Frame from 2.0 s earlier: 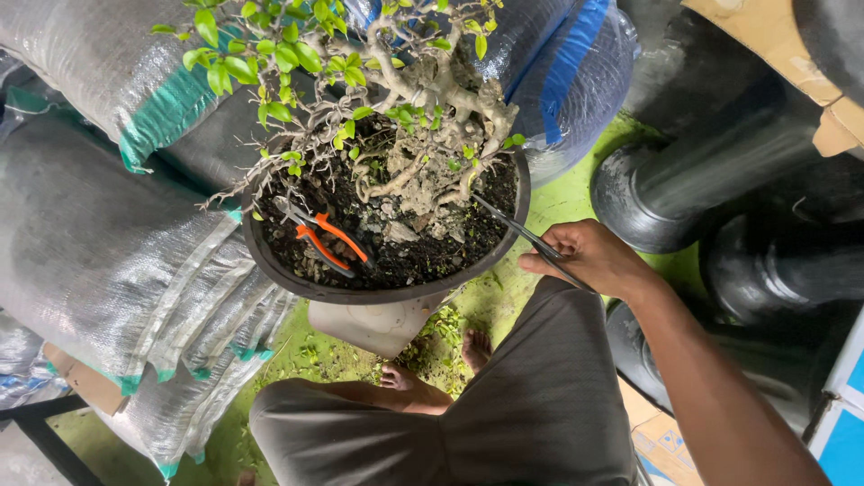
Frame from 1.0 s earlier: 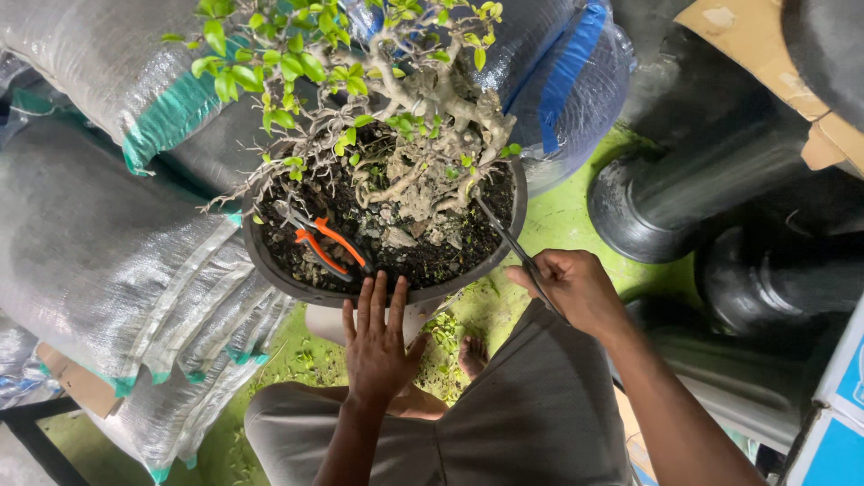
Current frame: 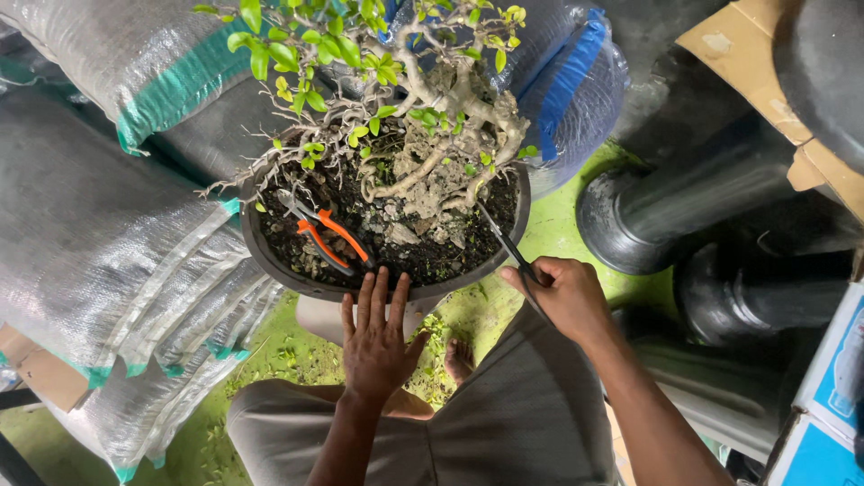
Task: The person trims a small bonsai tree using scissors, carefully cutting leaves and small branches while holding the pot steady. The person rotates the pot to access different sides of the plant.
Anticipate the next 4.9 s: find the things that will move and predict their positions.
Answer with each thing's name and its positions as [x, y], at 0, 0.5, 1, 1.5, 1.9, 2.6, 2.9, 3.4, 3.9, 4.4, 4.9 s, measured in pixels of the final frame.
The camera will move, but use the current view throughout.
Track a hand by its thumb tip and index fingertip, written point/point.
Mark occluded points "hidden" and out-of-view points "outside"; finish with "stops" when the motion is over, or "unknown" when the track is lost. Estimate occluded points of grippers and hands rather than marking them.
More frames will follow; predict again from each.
black bonsai scissors: [517, 258] [518, 256] [502, 266] [488, 268] [481, 271] [526, 261] [526, 260] [514, 264] [522, 261] [529, 263] [522, 259]
right hand: [511, 273]/[540, 298] [511, 273]/[541, 303] [486, 279]/[511, 304] [471, 286]/[486, 308] [465, 295]/[484, 317] [507, 250]/[513, 287] [503, 253]/[517, 286] [489, 264]/[509, 298] [500, 264]/[520, 291] [498, 253]/[517, 291] [498, 284]/[531, 292]

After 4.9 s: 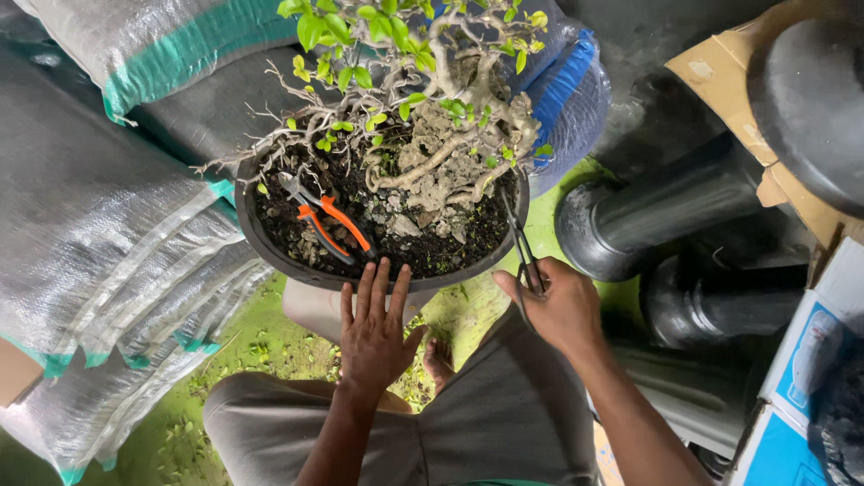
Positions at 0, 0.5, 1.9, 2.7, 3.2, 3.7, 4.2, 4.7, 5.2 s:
black bonsai scissors: [524, 254] [497, 257] [499, 254] [489, 259] [496, 263] [501, 270] [486, 293] [497, 307] [484, 292]
left hand: [421, 326]/[407, 264] [421, 327]/[406, 264] [423, 325]/[406, 263] [422, 326]/[406, 263] [420, 327]/[405, 265] [419, 328]/[404, 264] [418, 315]/[404, 264] [404, 298]/[411, 269] [440, 283]/[436, 258]
right hand: [500, 277]/[530, 286] [474, 277]/[510, 271] [474, 266]/[492, 287] [466, 271]/[485, 303] [478, 266]/[492, 305] [479, 271]/[501, 311] [476, 311]/[497, 345] [489, 321]/[489, 345] [481, 317]/[468, 315]

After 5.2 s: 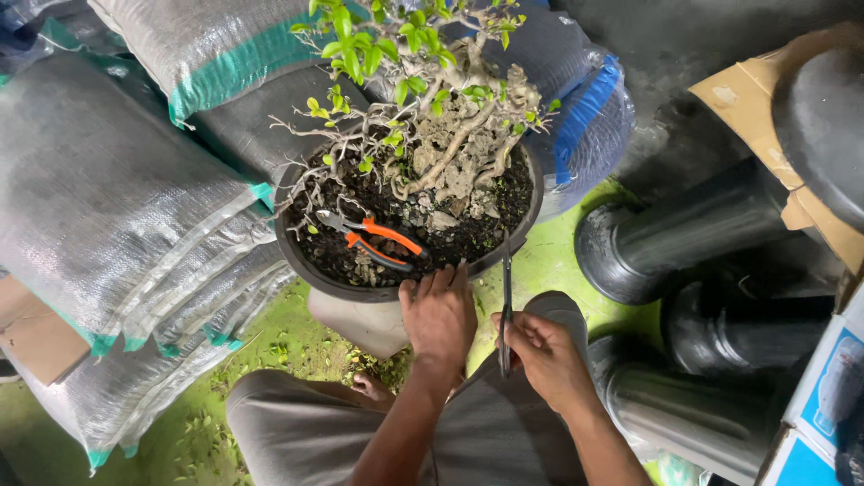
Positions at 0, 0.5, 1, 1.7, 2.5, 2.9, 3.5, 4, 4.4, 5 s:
black bonsai scissors: [506, 300] [451, 330] [468, 318] [498, 344] [492, 264] [532, 248] [524, 198] [514, 171] [500, 151] [571, 217]
bonsai tree in dark oval pot: [408, 193] [411, 187] [411, 187] [411, 187] [411, 187] [408, 188] [403, 188] [400, 187] [391, 188] [430, 185]
left hand: [464, 291]/[460, 267] [457, 327]/[477, 317] [469, 360]/[479, 357] [491, 342]/[505, 353] [499, 302]/[496, 293] [398, 300]/[377, 276] [388, 310]/[387, 293] [419, 305]/[417, 295] [426, 303]/[422, 295] [389, 296]/[390, 285]
right hand: [503, 324]/[490, 322] [461, 358]/[473, 369] [459, 329]/[471, 311] [528, 301]/[517, 281] [490, 319]/[497, 316] [531, 218]/[504, 245] [537, 166]/[495, 218] [515, 132]/[492, 192] [505, 111]/[480, 173] [600, 187]/[533, 227]

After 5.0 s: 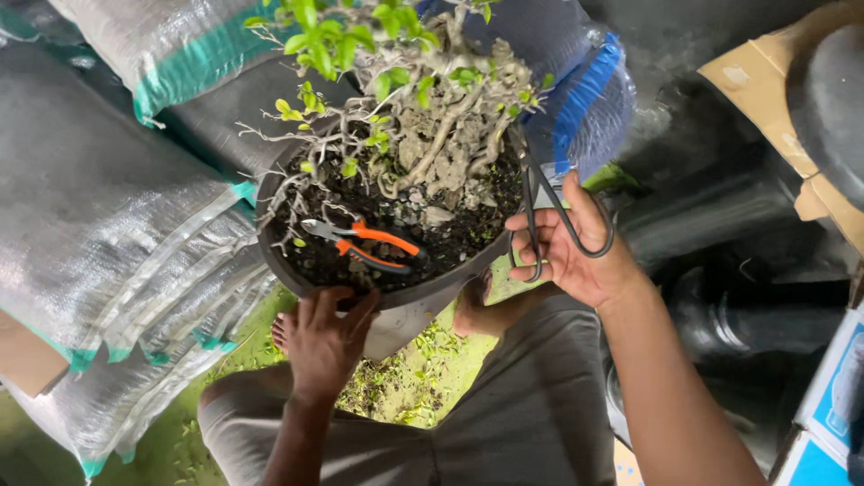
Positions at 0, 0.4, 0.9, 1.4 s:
black bonsai scissors: [547, 209] [567, 275] [544, 326] [546, 322]
bonsai tree in dark oval pot: [396, 186] [400, 192] [389, 204] [393, 205]
left hand: [368, 310]/[367, 298] [311, 296]/[313, 265] [350, 308]/[322, 279] [374, 311]/[345, 285]
right hand: [573, 174]/[508, 223] [579, 263]/[532, 292] [562, 328]/[506, 333] [575, 314]/[501, 334]

